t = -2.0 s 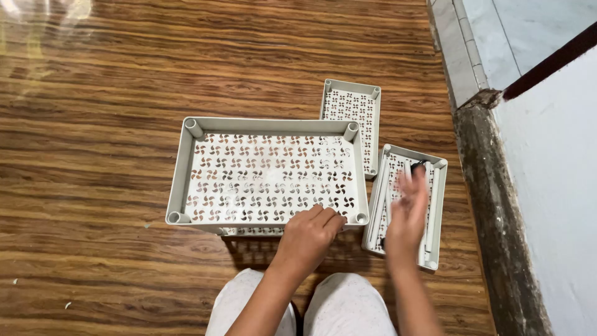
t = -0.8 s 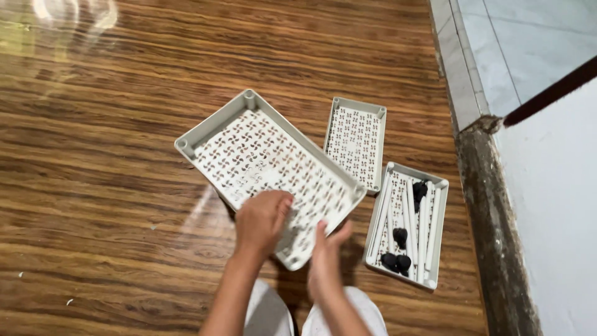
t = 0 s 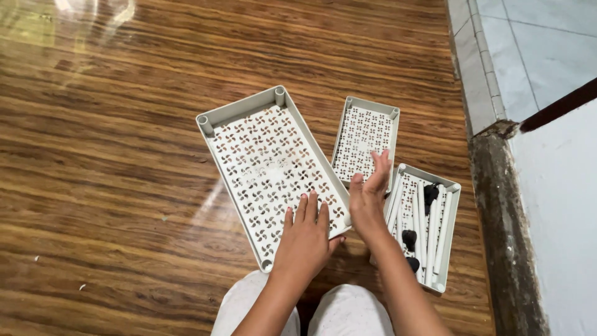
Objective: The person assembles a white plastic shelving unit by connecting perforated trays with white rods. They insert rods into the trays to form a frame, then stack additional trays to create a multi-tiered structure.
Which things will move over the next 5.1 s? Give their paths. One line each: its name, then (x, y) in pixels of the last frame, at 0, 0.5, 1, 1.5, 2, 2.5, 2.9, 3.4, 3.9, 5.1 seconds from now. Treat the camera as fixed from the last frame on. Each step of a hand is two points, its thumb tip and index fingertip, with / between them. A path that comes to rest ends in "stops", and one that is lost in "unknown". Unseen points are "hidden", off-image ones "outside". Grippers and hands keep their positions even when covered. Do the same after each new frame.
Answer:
white plastic shelf frame: (275, 175) (265, 173) (312, 222) (310, 223) (325, 220) (324, 217) (319, 217) (311, 212) (315, 186) (309, 188)
left hand: (343, 240)/(322, 203) (320, 234)/(317, 221) (238, 167)/(246, 175) (199, 126)/(218, 122) (204, 100)/(217, 93) (244, 102)/(238, 92) (192, 101)/(226, 103) (154, 99)/(157, 95) (92, 160)/(108, 139) (216, 159)/(172, 138)
right hand: (353, 170)/(374, 148) (377, 177)/(375, 172) (379, 202)/(389, 174) (373, 193)/(375, 171) (382, 188)/(389, 170) (381, 188)/(390, 169) (376, 189)/(385, 171) (373, 184)/(381, 167) (375, 167)/(386, 153) (374, 162)/(389, 146)

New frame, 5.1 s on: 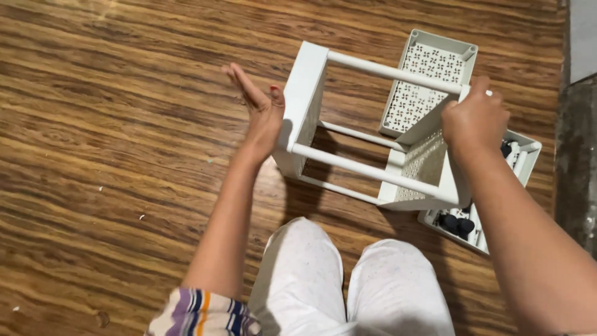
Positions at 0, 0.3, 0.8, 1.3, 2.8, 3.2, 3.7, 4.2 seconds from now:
white plastic shelf frame: (371, 131) (371, 130) (375, 133) (372, 135) (339, 133) (340, 131) (341, 132) (355, 136)
left hand: (271, 85)/(223, 60) (306, 91)/(246, 48) (335, 61)/(272, 18) (317, 98)/(294, 72) (247, 68)/(256, 80) (236, 43)/(235, 53) (224, 49)/(239, 66) (302, 46)/(286, 45)
right hand: (455, 105)/(480, 86) (455, 107)/(477, 86) (455, 111)/(481, 87) (452, 113)/(474, 90) (386, 130)/(414, 89) (389, 128)/(416, 87) (396, 133)/(420, 93) (400, 129)/(423, 87)

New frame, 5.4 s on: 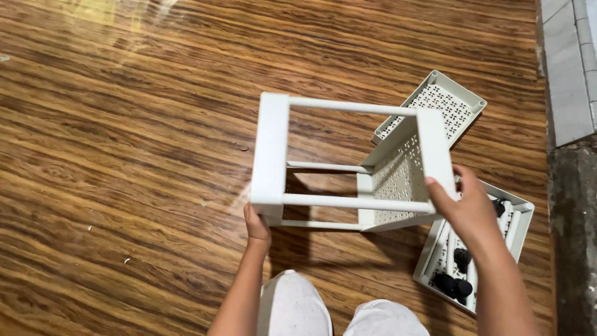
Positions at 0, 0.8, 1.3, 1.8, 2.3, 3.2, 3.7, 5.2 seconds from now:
white plastic shelf frame: (345, 163) (348, 166) (346, 162) (354, 164) (371, 190) (376, 215) (380, 223) (393, 201)
left hand: (249, 200)/(260, 195) (175, 162)/(204, 168) (195, 157)/(189, 145) (292, 162)/(285, 155) (302, 199)/(289, 169) (261, 81)/(264, 87) (309, 205)/(268, 174) (294, 184)/(295, 170)
right hand: (429, 183)/(451, 169) (425, 169)/(452, 145) (427, 168)/(454, 144) (432, 166)/(457, 145) (423, 153)/(433, 95) (445, 139)/(442, 155) (485, 156)/(489, 160) (471, 231)/(462, 232)

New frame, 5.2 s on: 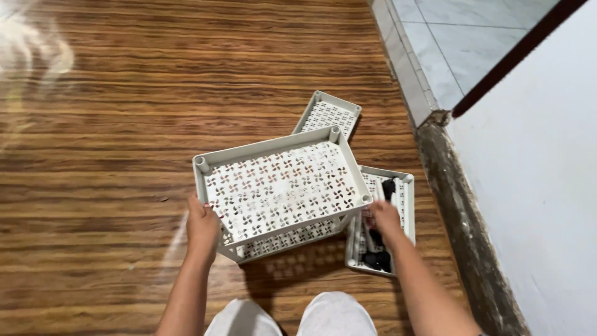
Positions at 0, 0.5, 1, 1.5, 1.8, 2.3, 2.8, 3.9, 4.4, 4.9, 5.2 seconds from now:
white plastic shelf frame: (282, 194) (291, 181) (282, 187) (291, 195) (279, 221) (279, 221) (279, 221) (190, 237) (201, 230) (197, 228) (200, 225)
white plastic rod: hidden (357, 210) (427, 199) (268, 195) (243, 206) (193, 230) (215, 232) (342, 241) (346, 240) (342, 237) (350, 235)
left hand: (206, 208)/(206, 196) (208, 199)/(209, 191) (204, 207)/(202, 195) (218, 213)/(237, 208) (181, 228)/(186, 212) (209, 177)/(206, 204) (241, 209)/(229, 188) (264, 259)/(250, 243) (280, 262)/(279, 202) stops
right hand: (368, 203)/(363, 206) (344, 237)/(352, 238) (397, 196)/(394, 201) (236, 229)/(242, 219) (225, 236)/(232, 225) (238, 211)/(225, 192) (115, 208)/(130, 176) (317, 257)/(323, 244) (301, 245)/(308, 237) (297, 248)/(304, 240) (306, 255)/(309, 251)

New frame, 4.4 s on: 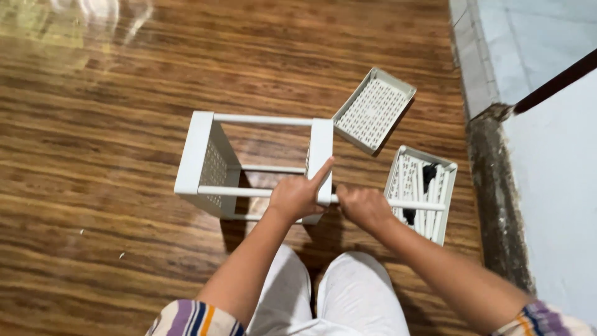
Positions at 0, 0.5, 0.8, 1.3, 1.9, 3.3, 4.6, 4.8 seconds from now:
right hand: (342, 200)/(351, 195) (341, 200)/(349, 194) (346, 210)/(348, 209) (327, 210)/(331, 201) (350, 198)/(362, 198) (343, 196)/(346, 183) (335, 188)/(337, 178) (337, 186)/(339, 186)

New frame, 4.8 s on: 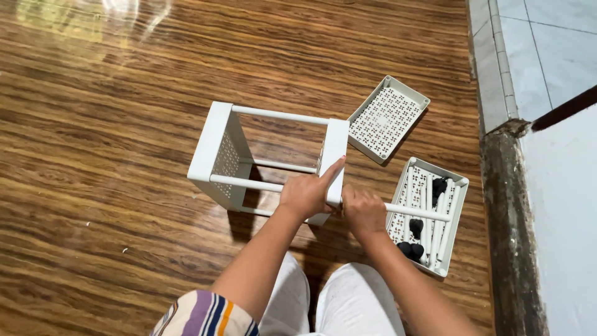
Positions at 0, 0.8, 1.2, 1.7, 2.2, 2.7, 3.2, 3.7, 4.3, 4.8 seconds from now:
white plastic shelf frame: (271, 162) (270, 160) (271, 160) (265, 161) (276, 152) (268, 155) (263, 191) (271, 190) stops
white plastic rod: hidden hidden hidden (405, 199) (403, 205) (472, 155) (335, 130) (343, 156) (407, 218) (400, 215)
left hand: (329, 211)/(344, 157) (330, 215)/(343, 158) (329, 217)/(344, 159) (329, 217)/(334, 158) (331, 215)/(333, 158) (333, 217)/(336, 157) (329, 256)/(330, 199) (343, 176)/(336, 144) (341, 175)/(341, 168) (346, 179)/(340, 171)
right hand: (344, 195)/(347, 196) (364, 213)/(376, 212) (354, 199)/(372, 218) (436, 206)/(429, 204) (398, 231)/(402, 225) (455, 200)/(454, 196) (333, 172)/(335, 178) (347, 190)/(348, 197) (435, 244)/(440, 251) (412, 228)/(421, 236)

